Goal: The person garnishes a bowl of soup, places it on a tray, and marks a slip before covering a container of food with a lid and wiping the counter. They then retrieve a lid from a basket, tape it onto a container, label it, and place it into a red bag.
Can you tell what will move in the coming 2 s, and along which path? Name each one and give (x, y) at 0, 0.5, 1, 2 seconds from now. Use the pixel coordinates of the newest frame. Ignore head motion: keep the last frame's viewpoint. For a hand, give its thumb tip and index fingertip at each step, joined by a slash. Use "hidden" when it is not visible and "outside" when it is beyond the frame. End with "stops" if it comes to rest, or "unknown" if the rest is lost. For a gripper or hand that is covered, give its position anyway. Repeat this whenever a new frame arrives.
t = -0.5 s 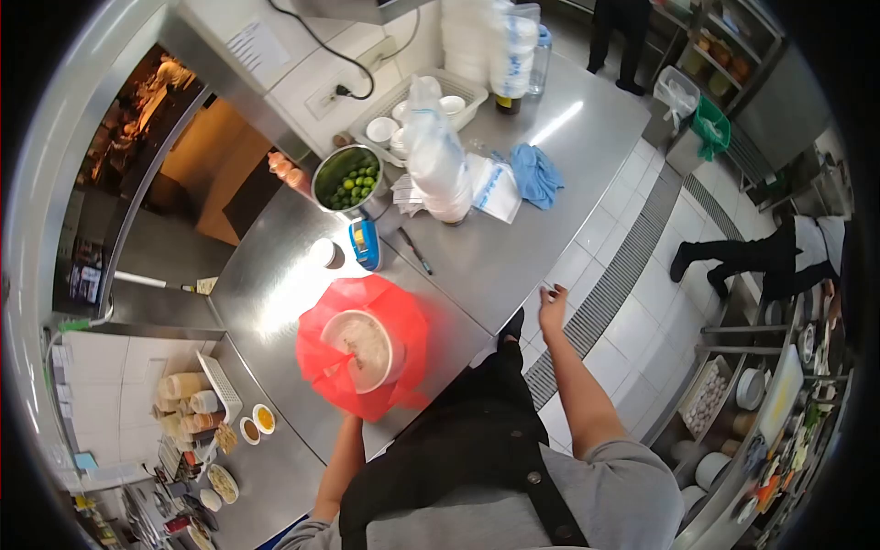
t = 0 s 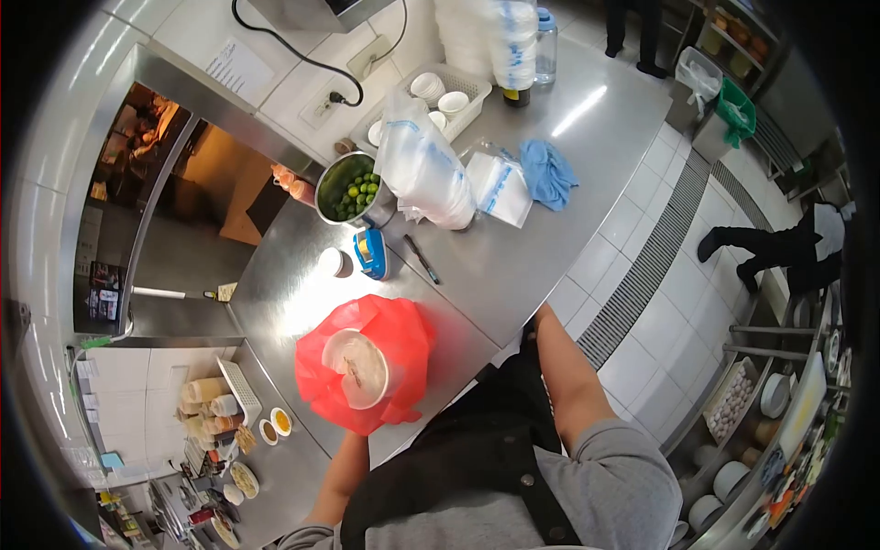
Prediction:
red plastic bag with food container: (363, 364) (380, 360) (392, 344) (398, 347)
left hand: (378, 372)/(374, 366) (382, 367)/(376, 361) (355, 374)/(344, 369) (363, 374)/(354, 369)
right hand: (519, 273)/(519, 270) (520, 260)/(517, 260) (520, 268)/(517, 271) (542, 287)/(545, 270)

